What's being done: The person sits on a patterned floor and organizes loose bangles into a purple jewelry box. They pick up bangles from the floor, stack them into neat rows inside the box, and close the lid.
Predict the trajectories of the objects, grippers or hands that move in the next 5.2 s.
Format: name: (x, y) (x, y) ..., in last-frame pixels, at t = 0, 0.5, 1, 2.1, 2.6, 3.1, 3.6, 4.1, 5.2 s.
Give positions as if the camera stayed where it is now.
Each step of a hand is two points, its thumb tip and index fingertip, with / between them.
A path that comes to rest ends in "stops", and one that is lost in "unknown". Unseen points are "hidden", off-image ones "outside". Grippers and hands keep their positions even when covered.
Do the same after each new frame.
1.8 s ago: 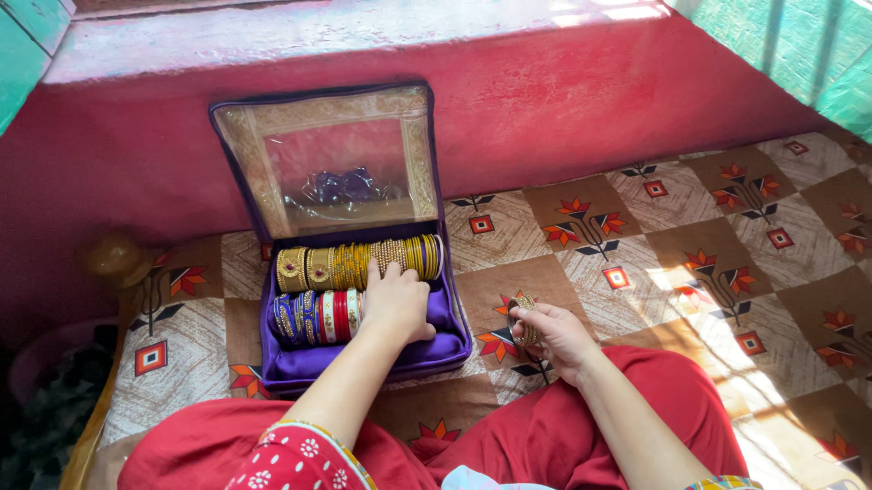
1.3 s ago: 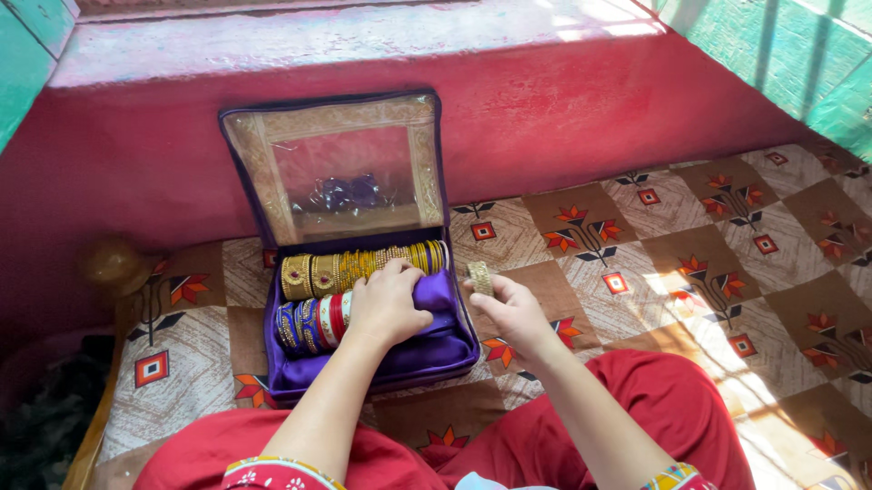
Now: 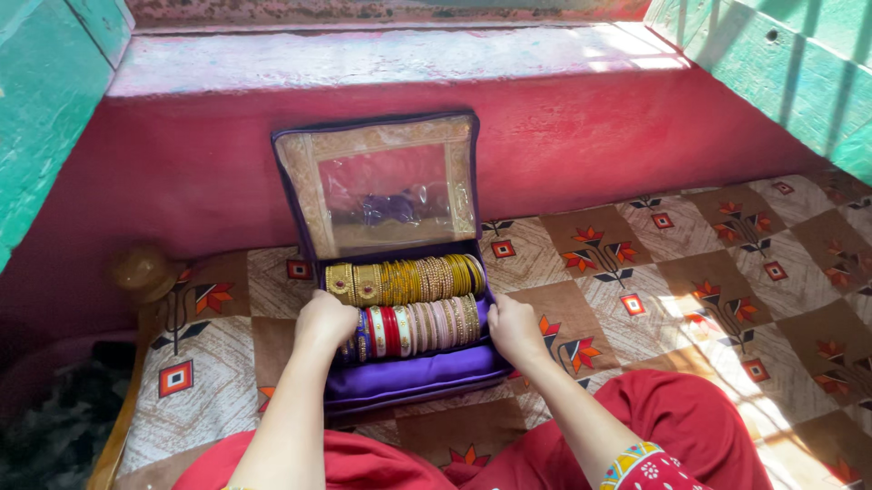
purple jewelry box with gold-trimmed clear lid: (406, 324) (485, 297) (491, 303) (494, 318) stops
left hand: (349, 312)/(325, 301) (454, 284)/(417, 246) (433, 291)/(411, 241) (429, 257)/(406, 227) (436, 291)/(435, 277) (435, 311)/(428, 272) (432, 309)/(438, 276) (445, 307)/(450, 265) (483, 333)/(448, 281)
right hand: (495, 304)/(494, 304) (543, 268)/(549, 238) (536, 238)/(536, 209) (542, 226)/(547, 216) (563, 286)/(546, 266) (460, 316)/(445, 272) (456, 318)/(443, 270) (523, 295)/(524, 260) (548, 299)/(550, 264)

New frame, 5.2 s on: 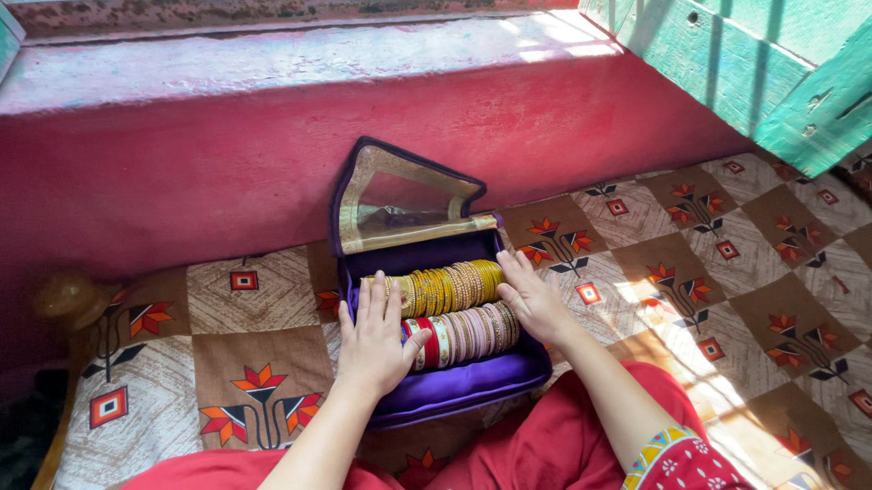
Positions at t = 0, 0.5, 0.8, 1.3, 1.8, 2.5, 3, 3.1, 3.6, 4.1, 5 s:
purple jewelry box with gold-trimmed clear lid: (444, 320) (444, 320) (444, 320) (444, 320) (444, 320) (444, 320) (444, 320) (440, 315) (444, 294) (439, 293) (454, 296)
left hand: (430, 332)/(392, 281) (432, 336)/(410, 287) (436, 334)/(418, 287) (440, 329)/(415, 289) (437, 321)/(404, 273) (420, 337)/(383, 285) (398, 343)/(355, 302) (369, 350)/(331, 325) (374, 356)/(368, 316) (370, 334)/(345, 313) (376, 352)/(366, 306)
right hand: (495, 292)/(497, 257) (453, 303)/(445, 256) (451, 307)/(440, 254) (434, 311)/(427, 264) (442, 294)/(442, 249) (483, 316)/(493, 271) (512, 311)/(531, 277) (526, 308)/(530, 296) (522, 291)/(507, 297) (518, 287)/(509, 293) (440, 192)/(435, 188)

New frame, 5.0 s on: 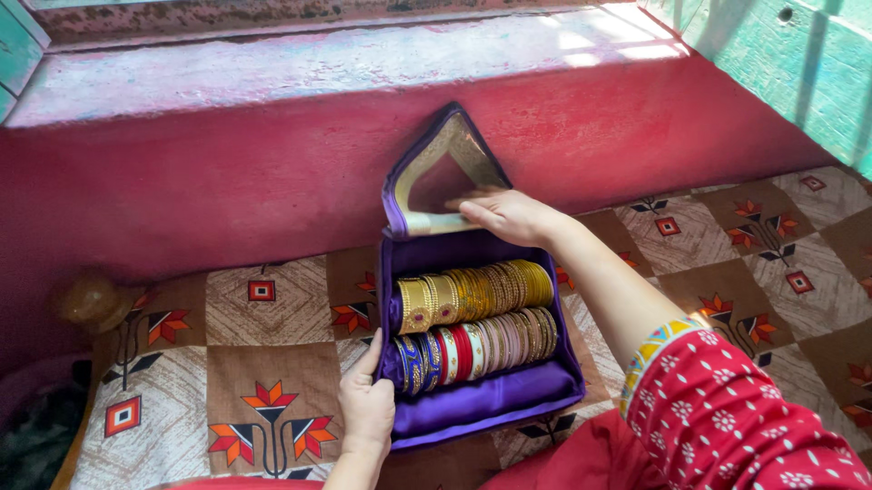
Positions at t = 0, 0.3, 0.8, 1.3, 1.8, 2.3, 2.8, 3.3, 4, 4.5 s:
purple jewelry box with gold-trimmed clear lid: (474, 327) (483, 328) (484, 332) (479, 322) (459, 298) (455, 302) (447, 302) (447, 302) (454, 304) (451, 313)
left hand: (389, 378)/(381, 329) (395, 386)/(393, 332) (399, 374)/(395, 325) (396, 344)/(393, 302) (387, 340)/(372, 299) (384, 341)/(364, 304) (418, 306)/(378, 267) (417, 308)/(366, 268) (349, 248)/(345, 243) (333, 217)/(343, 231)
right hand: (466, 212)/(462, 205) (418, 218)/(439, 223) (459, 186)/(467, 182) (556, 337)/(556, 311) (535, 294)/(536, 270) (536, 302)/(530, 272) (497, 283)/(508, 245) (493, 286)/(512, 250) (538, 270)/(536, 264) (530, 290)/(514, 277)

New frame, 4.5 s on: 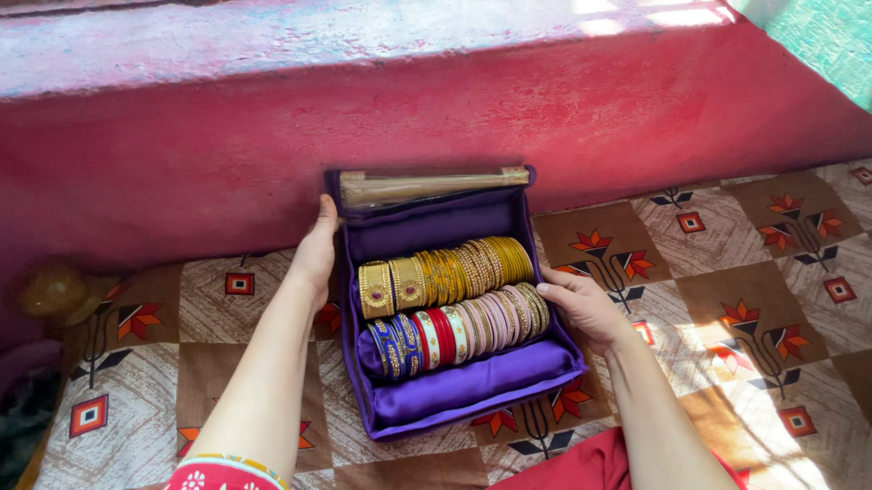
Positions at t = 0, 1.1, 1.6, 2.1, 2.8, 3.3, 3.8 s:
purple jewelry box with gold-trimmed clear lid: (452, 308) (454, 315) (453, 311) (461, 311) (469, 316) (471, 317) (476, 313)
left hand: (324, 198)/(340, 212) (345, 396)/(385, 383) (337, 293)/(351, 279) (338, 241)/(337, 225) (361, 248)/(356, 227) (360, 228)/(374, 215) (460, 266)/(432, 219)
right hand: (541, 285)/(524, 269) (574, 263)/(543, 258) (575, 299)/(565, 276) (588, 294)/(577, 272) (469, 398)/(455, 327) (563, 289)/(550, 277) (549, 217)/(540, 206)

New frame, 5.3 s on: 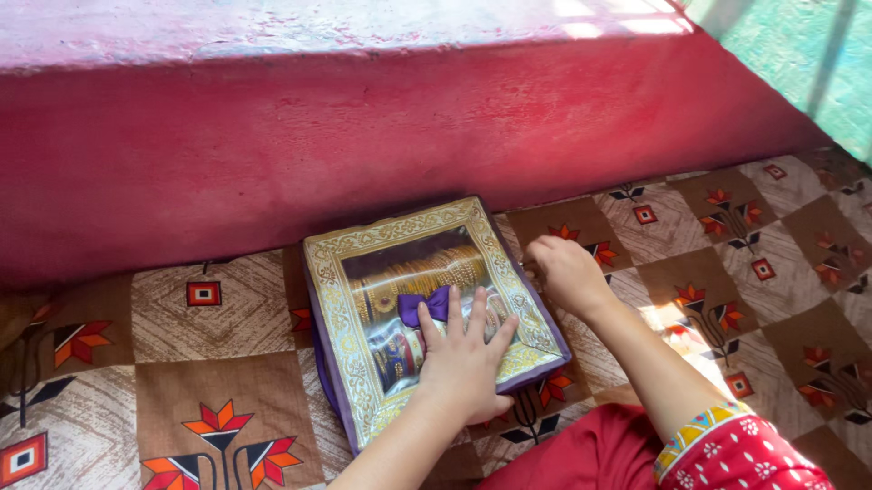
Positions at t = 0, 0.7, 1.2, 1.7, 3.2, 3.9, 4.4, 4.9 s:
left hand: (506, 407)/(512, 314) (510, 409)/(511, 343) (503, 412)/(509, 356) (516, 401)/(514, 393) (304, 389)/(298, 389) (292, 300)/(297, 312) (279, 241)/(282, 240) (338, 263)/(307, 266)
right hand: (534, 270)/(532, 261) (587, 350)/(589, 347) (517, 395)/(521, 391) (532, 411)/(514, 389) (396, 435)/(391, 430) (404, 438)/(399, 434) (398, 443)/(398, 440) (523, 308)/(524, 286)

